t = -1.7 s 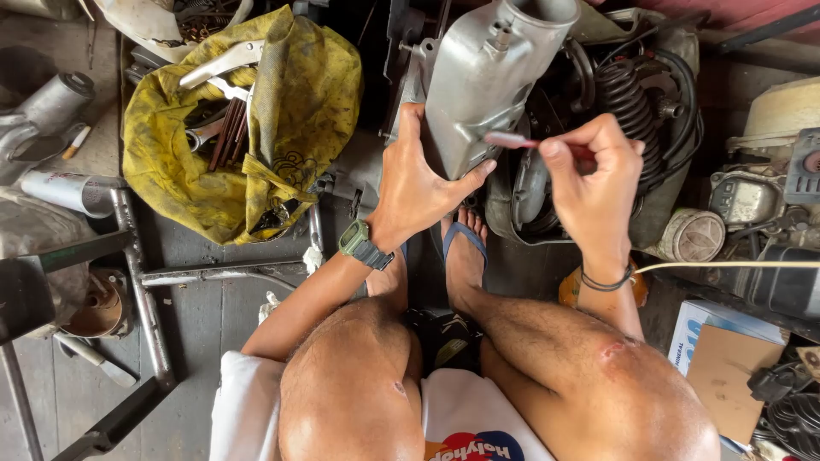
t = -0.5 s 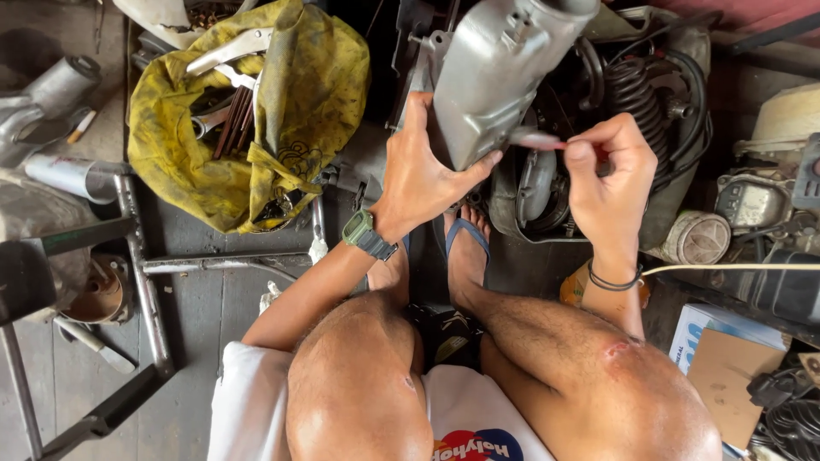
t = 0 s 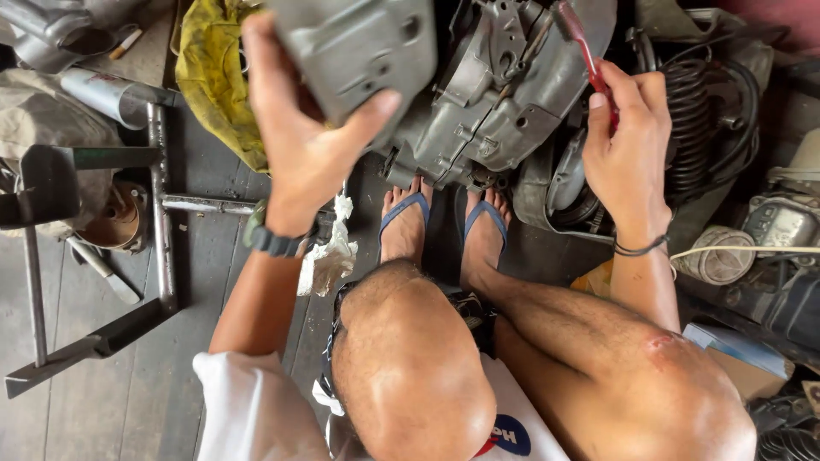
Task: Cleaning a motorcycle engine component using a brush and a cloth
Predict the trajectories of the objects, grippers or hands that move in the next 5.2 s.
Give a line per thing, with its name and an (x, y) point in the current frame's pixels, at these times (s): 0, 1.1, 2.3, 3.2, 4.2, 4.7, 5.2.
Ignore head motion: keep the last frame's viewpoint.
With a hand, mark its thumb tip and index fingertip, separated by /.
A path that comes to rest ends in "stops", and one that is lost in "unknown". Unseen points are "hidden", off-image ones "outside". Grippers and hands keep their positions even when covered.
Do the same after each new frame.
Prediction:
silver cast-metal engine housing: (356, 45) (300, 95) (263, 119) (345, 88) (485, 48) (692, 12) (689, 26)
red toothbrush: (589, 61) (548, 146) (565, 146) stops
small white cloth: hidden hidden hidden (432, 247) (586, 222) (739, 89) (693, 118)
left hand: (391, 102)/(303, 13) (351, 167)/(296, 137) (310, 168)/(247, 132) (382, 121)/(311, 81) (485, 141)/(420, 68) (623, 143)/(569, 44) (599, 153)/(555, 54)
right hand: (600, 100)/(599, 68) (529, 143)/(535, 131) (373, 243)/(341, 204) (412, 215)/(401, 193) (594, 216)/(594, 196) (750, 80)/(787, 54) (689, 127)/(698, 109)

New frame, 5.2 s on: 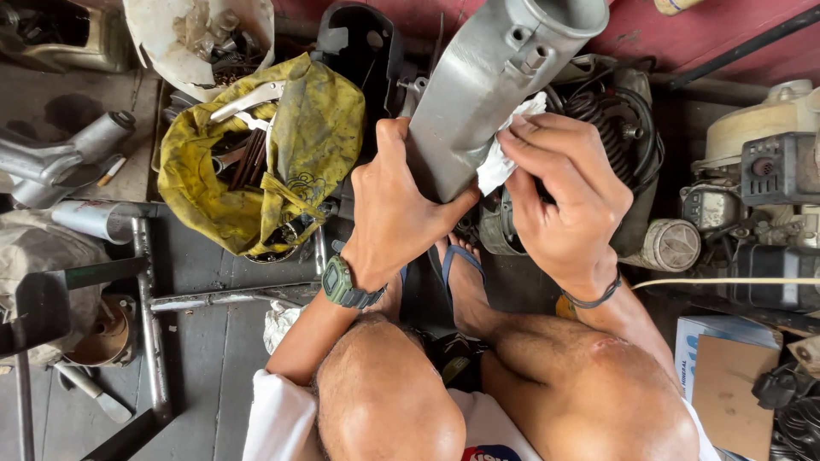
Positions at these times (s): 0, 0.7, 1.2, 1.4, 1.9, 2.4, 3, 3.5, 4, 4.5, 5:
silver cast-metal engine housing: (493, 90) (481, 96) (493, 104) (502, 110) (526, 129) (542, 161) (544, 162) (536, 165) (532, 141) (520, 125) (506, 108)
small white cloth: (507, 147) (592, 171) (483, 186) (478, 192) (489, 200) (492, 219) (496, 238) (496, 225) (497, 209) (519, 196) (513, 181)
left hand: (473, 186)/(411, 124) (466, 180)/(409, 134) (468, 192)/(420, 130) (478, 186)/(428, 143) (492, 196)/(440, 168) (490, 212)/(446, 191) (492, 210)/(444, 195) (487, 210)/(440, 195) (485, 196)/(445, 181) (479, 204)/(436, 167) (488, 202)/(430, 153)
right hand: (513, 154)/(503, 141) (581, 225)/(586, 168) (493, 203)/(493, 164) (489, 183)/(503, 181) (461, 221)/(493, 146) (536, 219)/(549, 156) (506, 243)/(525, 186) (504, 232)/(522, 179) (466, 221)/(489, 171) (478, 221)/(506, 135) (449, 213)/(498, 116)

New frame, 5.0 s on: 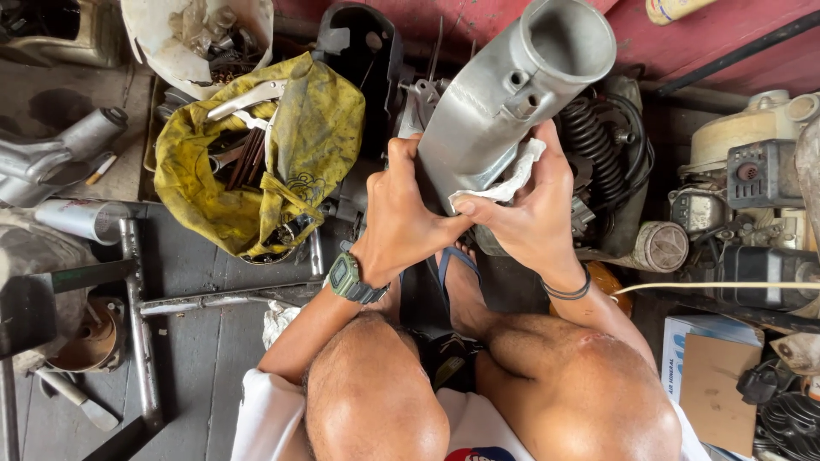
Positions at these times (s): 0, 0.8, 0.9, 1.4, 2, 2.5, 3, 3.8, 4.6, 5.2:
silver cast-metal engine housing: (502, 105) (528, 130) (530, 143) (526, 161) (521, 151) (523, 156) (494, 125) (458, 104) (467, 104) (472, 103)
small white cloth: (510, 177) (523, 189) (529, 192) (483, 224) (491, 205) (508, 208) (589, 162) (565, 163) (507, 151) (484, 170)
left hand: (485, 197)/(427, 150) (488, 217)/(443, 163) (492, 219)/(447, 163) (489, 223)/(453, 171) (480, 212)/(445, 162) (472, 220)/(440, 158) (468, 206)/(417, 155) (460, 198)/(423, 134) (468, 202)/(423, 133) (465, 206)/(424, 138)
right hand: (447, 209)/(495, 112) (487, 199)/(528, 99) (482, 203)/(524, 102) (477, 225)/(514, 98) (468, 223)/(531, 81) (502, 216)/(549, 75) (576, 135)/(589, 141) (537, 148)/(588, 133) (459, 164)/(532, 48) (426, 190)/(530, 48)

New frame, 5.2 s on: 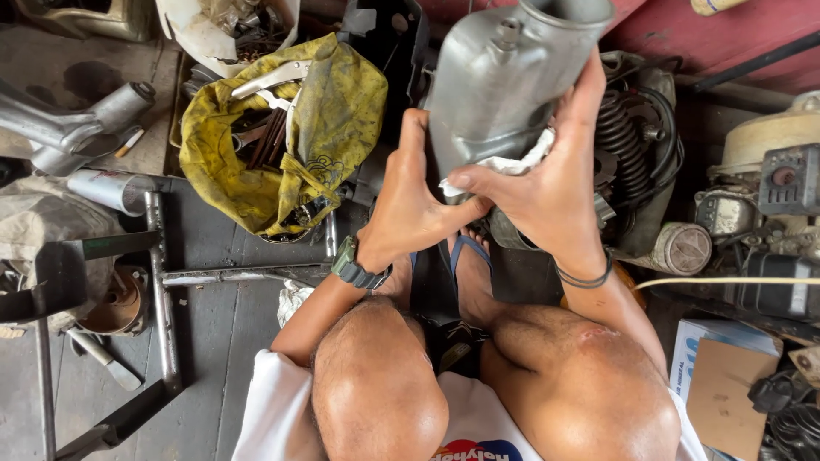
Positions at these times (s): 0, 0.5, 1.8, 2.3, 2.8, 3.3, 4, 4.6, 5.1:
silver cast-metal engine housing: (502, 92) (391, 79) (390, 51) (402, 55) (416, 65) (419, 67) (425, 65) stops
red toothbrush: hidden (498, 168) (650, 9) (632, 18) outside (646, 31) (645, 27) (654, 4) (657, 47)
small white cloth: (510, 164) (565, 129) hidden hidden hidden hidden hidden (533, 123) (533, 123)
left hand: (486, 198)/(448, 126) (425, 131)/(370, 84) (417, 119)/(376, 81) (424, 130)/(383, 84) (439, 138)/(399, 95) (436, 141)/(399, 96) (436, 141)/(404, 92) (442, 144)/(411, 97) (442, 137)/(407, 93)
right hand: (448, 181)/(570, 36) (558, 147)/(599, 61) (657, 22)/(658, 4) (642, 41)/(644, 29) (627, 17)/(631, 5) (654, 54)/(650, 48) (671, 33)/(668, 29) (674, 15)/(675, 6) (664, 47)/(669, 29)

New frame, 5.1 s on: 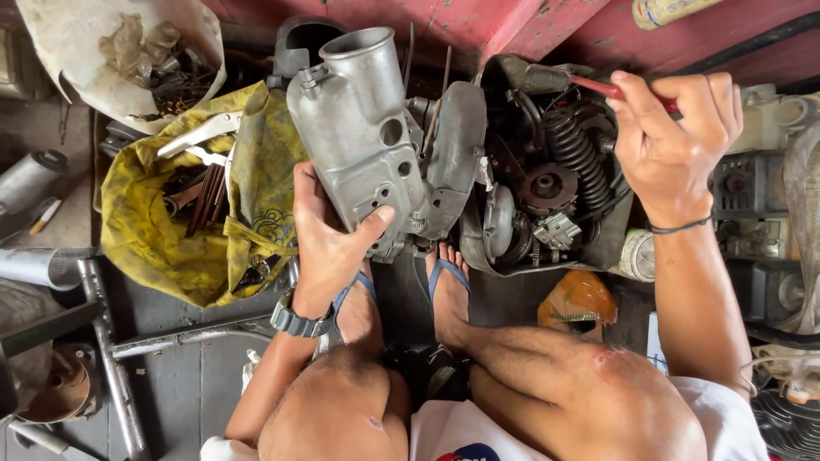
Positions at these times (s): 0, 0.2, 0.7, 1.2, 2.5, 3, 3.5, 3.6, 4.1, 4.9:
silver cast-metal engine housing: (359, 141) (354, 142) (341, 151) (344, 157) (449, 180) (465, 183) stops
red toothbrush: (602, 88) (586, 100) (495, 177) (491, 190) (496, 234) (488, 237) (490, 231) (502, 224) (495, 234) (509, 228)
left hand: (387, 214)/(343, 166) (386, 214)/(341, 171) (384, 208)/(333, 171) (388, 214)/(335, 174) (431, 265)/(379, 207) (443, 267)/(389, 205) stops
right hand: (609, 90)/(612, 75) (604, 114)/(608, 97) (510, 182)/(501, 170) (503, 189)/(493, 187) (522, 223)/(528, 227) (496, 229)/(518, 225) (508, 234)/(519, 233) (521, 223)/(534, 222) (508, 233)/(525, 236) (521, 228)/(542, 232)

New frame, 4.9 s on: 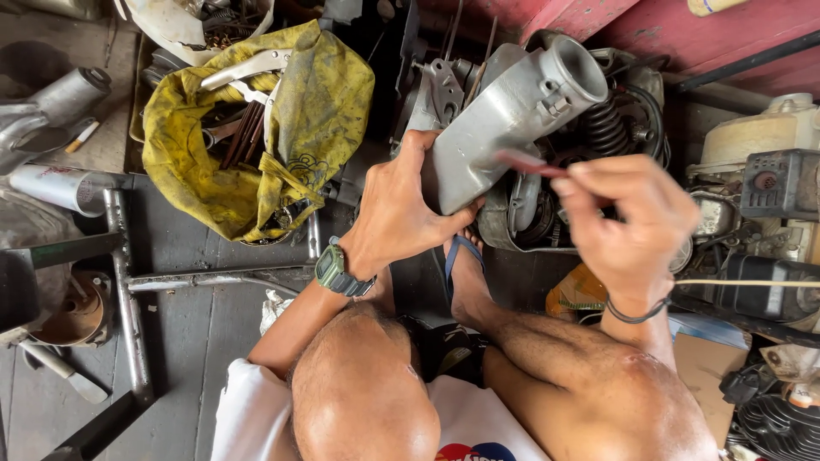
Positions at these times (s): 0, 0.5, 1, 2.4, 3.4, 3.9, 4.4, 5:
silver cast-metal engine housing: (506, 124) (509, 126) (499, 118) (499, 120) (484, 121) stops
red toothbrush: (548, 170) (534, 171) (533, 165) (565, 162) stops
right hand: (559, 172)/(582, 173) (548, 178)/(573, 172) (547, 167)/(556, 163) (576, 165)/(582, 166) (565, 164)/(572, 165) stops

